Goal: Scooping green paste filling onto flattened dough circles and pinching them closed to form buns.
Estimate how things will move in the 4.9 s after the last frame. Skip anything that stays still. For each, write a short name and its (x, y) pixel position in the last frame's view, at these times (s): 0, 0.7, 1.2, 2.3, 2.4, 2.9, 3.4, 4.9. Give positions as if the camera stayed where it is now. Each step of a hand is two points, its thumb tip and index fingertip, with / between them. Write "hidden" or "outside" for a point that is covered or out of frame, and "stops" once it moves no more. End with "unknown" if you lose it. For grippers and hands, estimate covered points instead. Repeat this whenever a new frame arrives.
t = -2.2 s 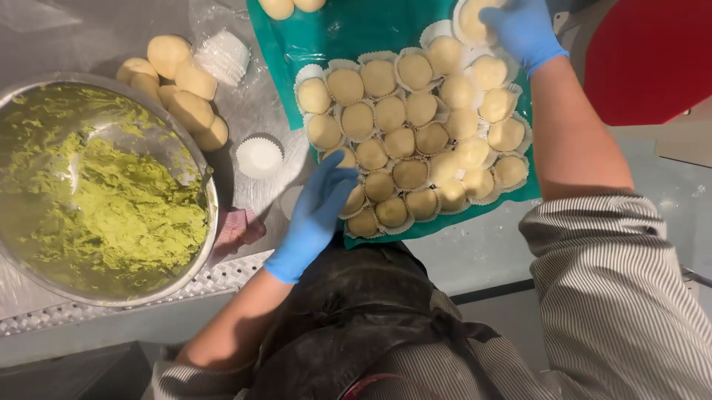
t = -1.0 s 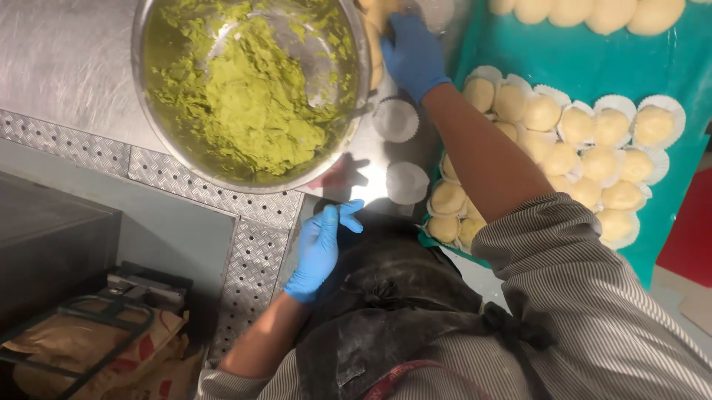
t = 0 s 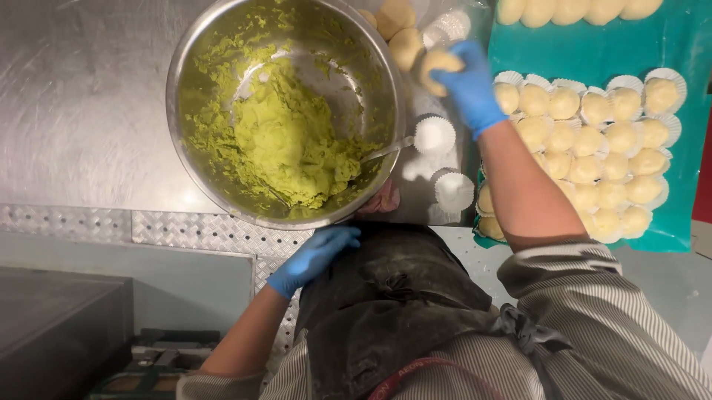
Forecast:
pale dough piece: (439, 71) (504, 228) (539, 246) (524, 240) (522, 251) (520, 243) (524, 240) (264, 229)
metal spoon: (385, 150) (385, 150) (385, 150) (385, 150) (385, 150) (385, 150) (385, 150) (401, 159)
left hand: (340, 233)/(353, 228) (498, 239)/(496, 192) (520, 267)/(525, 224) (518, 237)/(518, 223) (520, 243)/(521, 227) (516, 241)/(512, 229) (517, 244)/(513, 222) (220, 236)/(248, 212)
right hand: (431, 74)/(445, 58) (510, 226)/(516, 204) (554, 237)/(557, 230) (527, 243)/(538, 233) (523, 251)/(539, 226) (516, 239)/(524, 213) (522, 229)/(532, 219) (419, 157)/(423, 140)

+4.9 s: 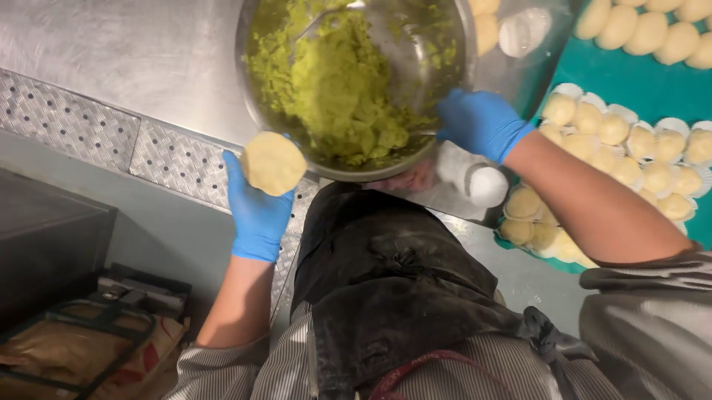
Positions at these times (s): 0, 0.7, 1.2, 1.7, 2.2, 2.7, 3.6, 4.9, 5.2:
pale dough piece: (274, 163) (303, 164) (306, 168) (309, 167) (377, 149) (431, 150) (421, 160) (427, 150) (433, 161)
metal spoon: (425, 132) (427, 121) (417, 127) (415, 130) (471, 153) (498, 151) (458, 161) hidden (483, 140)
scoop of green paste: hidden hidden hidden hidden (436, 146) (456, 146) (429, 166) (442, 153) (442, 168)
left hand: (229, 156)/(262, 141) (258, 148)/(306, 138) (266, 151)/(313, 144) (269, 148)/(317, 140) (366, 133)/(385, 130) (429, 142)/(444, 121) (421, 147)/(447, 130) (421, 139)/(454, 113) (442, 174)/(464, 122)
right hand: (444, 134)/(452, 118) (449, 118)/(452, 124) (443, 133)/(449, 139) (426, 129)/(436, 137) (502, 162)/(494, 149) (538, 163)/(527, 156) (443, 172)/(426, 146) (438, 171)/(461, 126) (464, 193)/(503, 143)

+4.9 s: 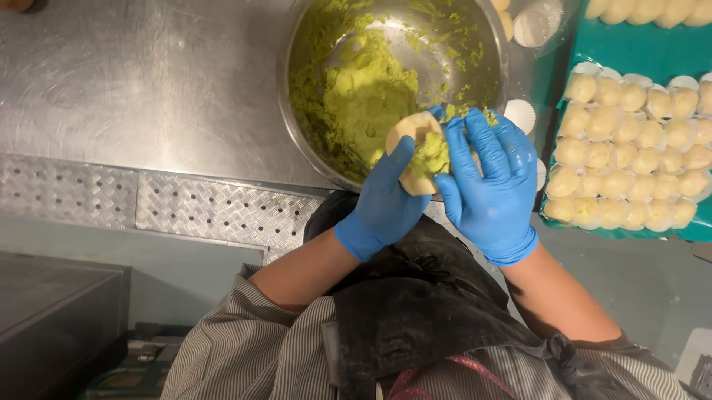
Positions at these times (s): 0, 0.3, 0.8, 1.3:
pale dough piece: (417, 152) (424, 162) (361, 142) (370, 152)
scoop of green paste: (432, 153) (434, 168) (370, 145) (374, 150)
left hand: (410, 143)/(438, 114) (435, 173)/(448, 121) (362, 130)/(363, 99) (367, 137)/(366, 111)
right hand: (431, 171)/(447, 125) (459, 189)/(489, 136) (436, 188)/(430, 151) (501, 169)/(524, 139)

